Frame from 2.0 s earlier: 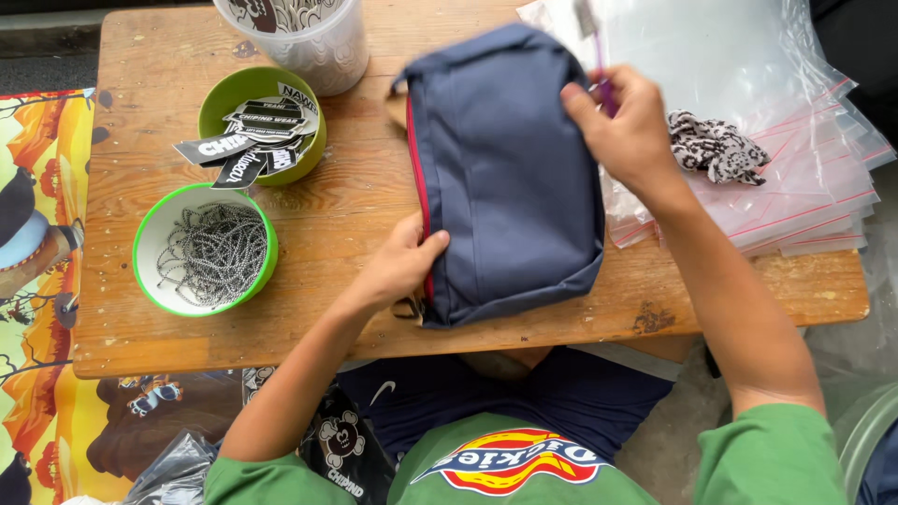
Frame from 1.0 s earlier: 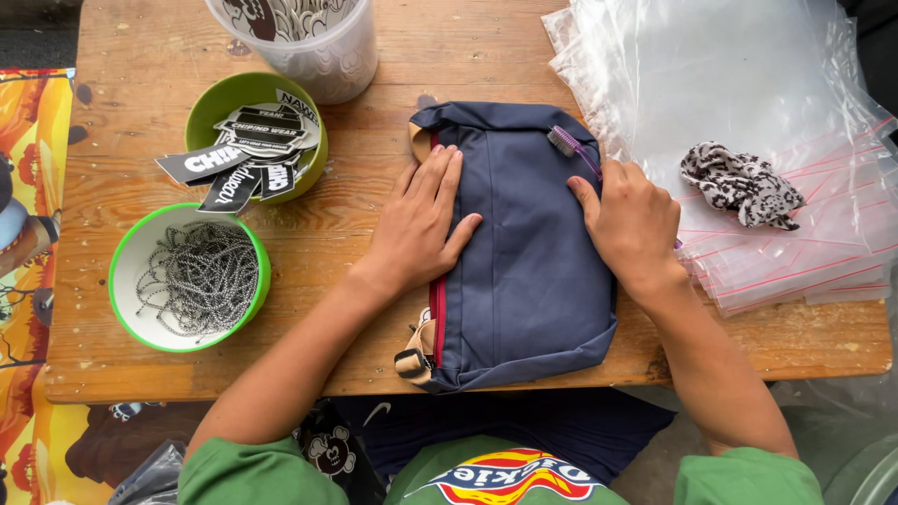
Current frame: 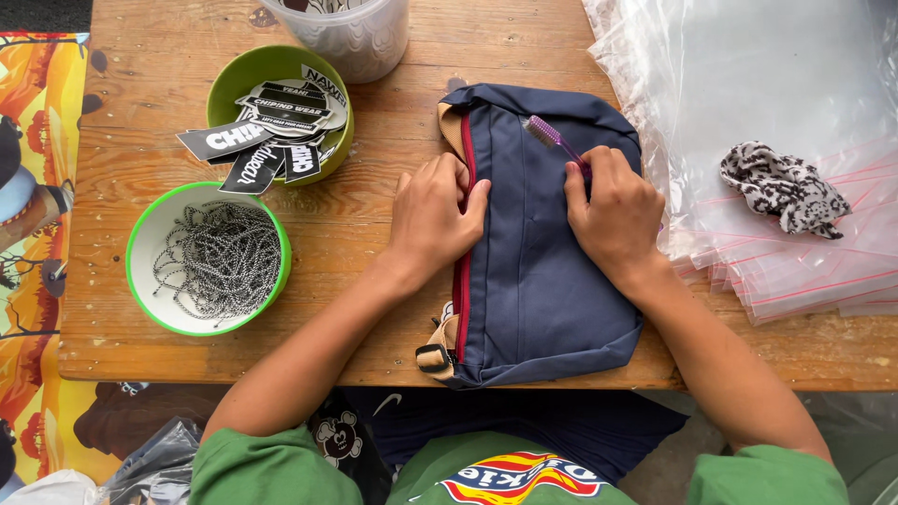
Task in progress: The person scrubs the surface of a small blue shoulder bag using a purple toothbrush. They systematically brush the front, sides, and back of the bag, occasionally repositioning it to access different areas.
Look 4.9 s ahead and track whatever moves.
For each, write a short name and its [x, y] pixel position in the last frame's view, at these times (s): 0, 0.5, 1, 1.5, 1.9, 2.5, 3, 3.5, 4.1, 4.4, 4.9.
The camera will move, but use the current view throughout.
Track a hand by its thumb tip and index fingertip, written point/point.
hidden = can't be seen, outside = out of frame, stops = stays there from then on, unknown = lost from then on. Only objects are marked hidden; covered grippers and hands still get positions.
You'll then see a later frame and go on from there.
purple toothbrush: [592, 173] [590, 177] [586, 176] [548, 142] [563, 176] [559, 313] [564, 327] [563, 301] [572, 164] [577, 141] [597, 87]
left hand: [487, 187]/[463, 191] [462, 190]/[455, 175] [465, 197]/[474, 148] [457, 203]/[468, 139] [456, 202]/[469, 147] [459, 203]/[471, 146] [458, 205]/[466, 148] [456, 204]/[468, 147] [457, 204]/[473, 144] [451, 212]/[473, 150] [450, 210]/[475, 153]
right hand: [572, 164]/[586, 169] [571, 168]/[584, 174] [564, 169]/[580, 168] [529, 137]/[529, 129] [532, 182]/[543, 178] [534, 319]/[533, 316] [540, 331]/[553, 329] [544, 313]/[536, 293] [556, 170]/[552, 161] [553, 146]/[554, 142] [575, 83]/[573, 88]

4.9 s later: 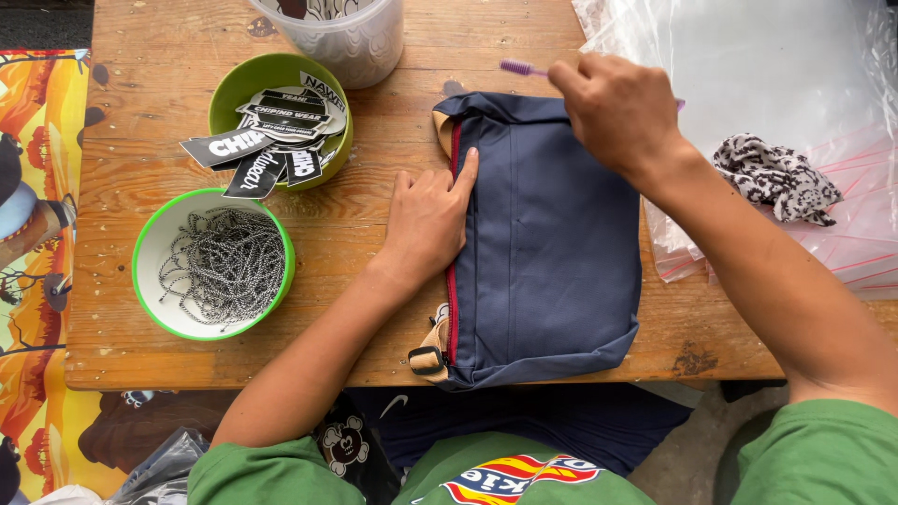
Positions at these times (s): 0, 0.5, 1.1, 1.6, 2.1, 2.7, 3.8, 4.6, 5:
purple toothbrush: [592, 84] [595, 147] [591, 156] [583, 138] [594, 140] [656, 153] [696, 172] [721, 236] [668, 169]
left hand: [451, 211]/[474, 153] [467, 199]/[469, 157] [517, 152]/[507, 76] [517, 159]/[501, 70] [516, 162]/[505, 74] [518, 158]/[518, 86] [573, 178]/[588, 79] [575, 179]/[594, 85] [574, 179]/[588, 78]
right hand: [570, 81]/[568, 86] [570, 143]/[582, 137] [581, 150]/[588, 149] [554, 136]/[566, 141] [566, 137]/[575, 141] [638, 152]/[640, 151] [675, 166]/[671, 170] [687, 229]/[707, 229] [636, 160]/[647, 162]

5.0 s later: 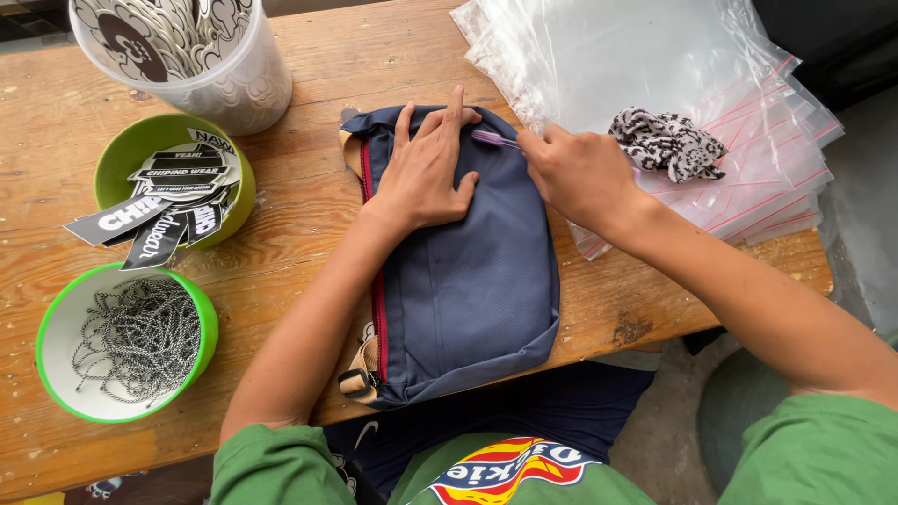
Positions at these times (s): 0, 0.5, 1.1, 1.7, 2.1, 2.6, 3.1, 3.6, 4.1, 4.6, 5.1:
purple toothbrush: [557, 156] [592, 105] [577, 123] [523, 96] [487, 139] [567, 254] [608, 249] [614, 313] [599, 319] [609, 290] [611, 263]
left hand: [474, 181]/[460, 86] [471, 185]/[460, 88] [442, 159]/[437, 71] [434, 182]/[394, 89] [437, 183]/[392, 87] [432, 181]/[412, 105] [502, 242]/[519, 192] [491, 307]/[480, 300] [505, 387]/[488, 286] stops
right hand: [527, 152]/[537, 153] [571, 113]/[572, 106] [561, 132]/[557, 111] [510, 93]/[505, 89] [469, 143]/[460, 138] [555, 259]/[557, 263] [593, 261]/[590, 247] [610, 323]/[604, 317] [590, 325]/[586, 321] [595, 317]/[595, 316] [590, 309]/[580, 300]

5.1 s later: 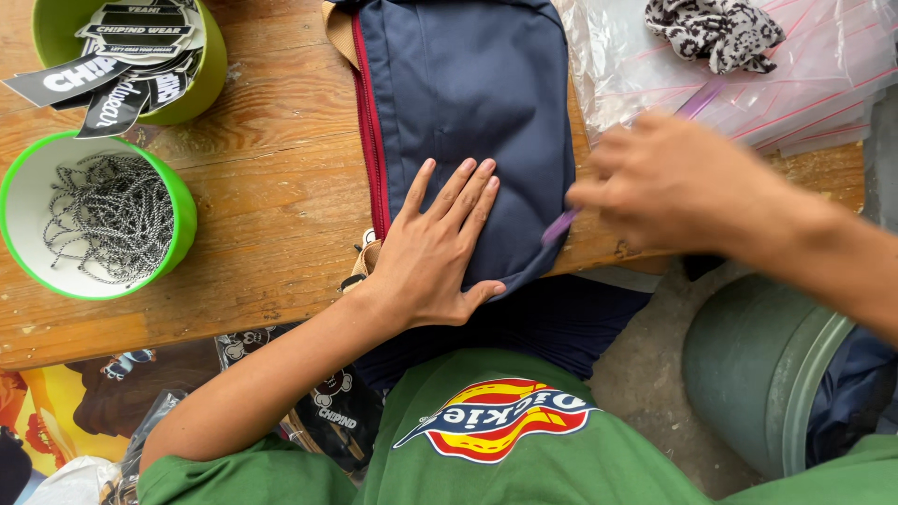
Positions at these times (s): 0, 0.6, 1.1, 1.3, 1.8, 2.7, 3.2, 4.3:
purple toothbrush: [634, 159] [697, 108] [653, 151] [614, 178] [529, 260] [659, 184] [745, 147] [659, 192]
left hand: [505, 289]/[496, 179] [505, 289]/[498, 180] [485, 280]/[499, 196] [456, 286]/[470, 215] [460, 315]/[467, 206] [455, 327]/[469, 202] [462, 299]/[479, 197] [567, 182]/[566, 185]
right hand: [604, 210]/[593, 201] [642, 133]/[664, 149] [617, 181]/[613, 174] [589, 203]/[595, 209] [520, 278]/[510, 272] [619, 217]/[625, 214] [696, 158]/[716, 168] [617, 191]/[623, 186]

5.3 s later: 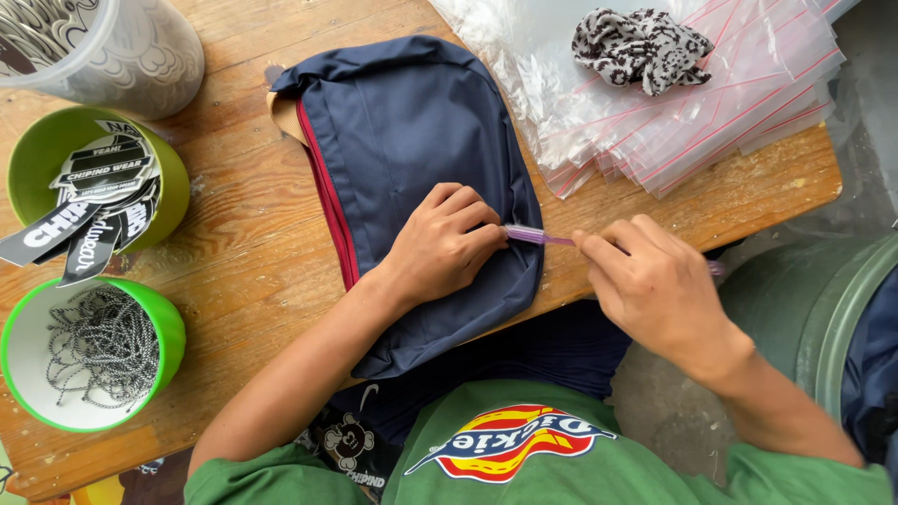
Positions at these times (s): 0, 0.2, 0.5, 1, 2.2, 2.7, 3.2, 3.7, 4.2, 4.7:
navy blue shoulder bag with red zippers: [418, 199] [421, 202] [414, 202] [421, 209] [425, 204] [423, 206] [422, 204] [422, 204] [424, 190] [425, 175]
purple toothbrush: [612, 250] [633, 260] [613, 211] [622, 164] [617, 244] [635, 243] [574, 227] [459, 208] [340, 207] [451, 44]
left hand: [513, 232]/[498, 239] [511, 237]/[506, 240] [508, 230]/[500, 237] [518, 240]/[511, 242] [502, 227]/[519, 234] [510, 234]/[551, 205] [424, 209]/[428, 146] [286, 191]/[283, 149] [109, 248]/[129, 221] [143, 322]/[168, 294]
right hand: [594, 253]/[583, 247] [601, 270]/[599, 265] [587, 220]/[583, 221] [592, 169]/[595, 166] [601, 247]/[584, 234] [612, 246]/[607, 235] [551, 240]/[550, 220] [420, 234]/[447, 223] [340, 246]/[343, 221] [388, 129]/[415, 100]

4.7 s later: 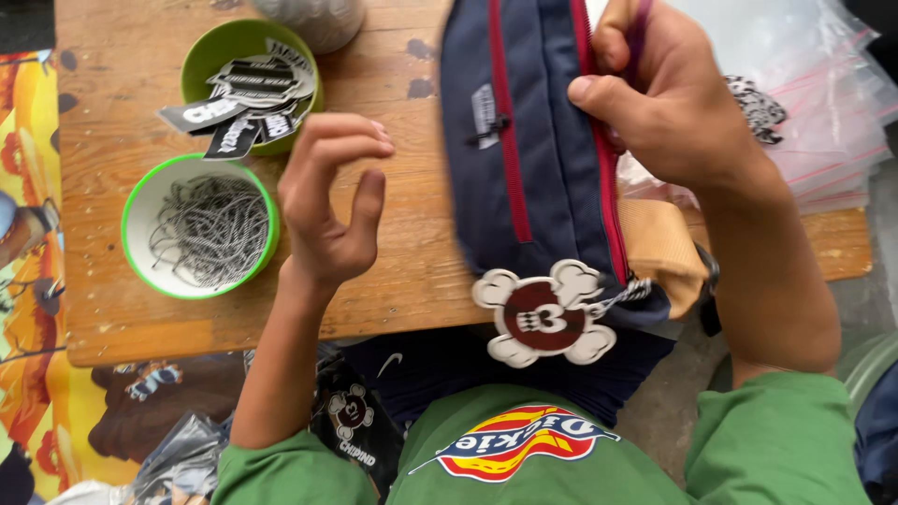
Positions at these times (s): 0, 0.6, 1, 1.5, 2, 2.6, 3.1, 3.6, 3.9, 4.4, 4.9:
navy blue shoulder bag with red zippers: [540, 154] [490, 160] [479, 160] [479, 160] [479, 160] [479, 160] [479, 160] [481, 158] [479, 160] [469, 189] [453, 194]
purple toothbrush: [638, 35] [589, 121] [652, 239] [632, 262] [717, 245] stops
left hand: [373, 166]/[388, 155] [495, 235]/[506, 210] [428, 176]/[407, 120] [442, 194]/[417, 140] [446, 194]/[422, 146] [436, 206]/[395, 157] [421, 266]/[407, 248] [405, 251]/[375, 202] [441, 238]/[412, 191] [482, 301]/[454, 283] [506, 365]/[494, 371]
right hand: [574, 84]/[618, 60] [572, 155]/[589, 142] [623, 273]/[650, 248] [607, 275]/[625, 270] [724, 248]/[711, 240] [683, 259]/[690, 253] [579, 254]/[584, 243] [578, 285]/[586, 228] [571, 297]/[615, 272] [621, 245]/[661, 234] [568, 280]/[577, 281]

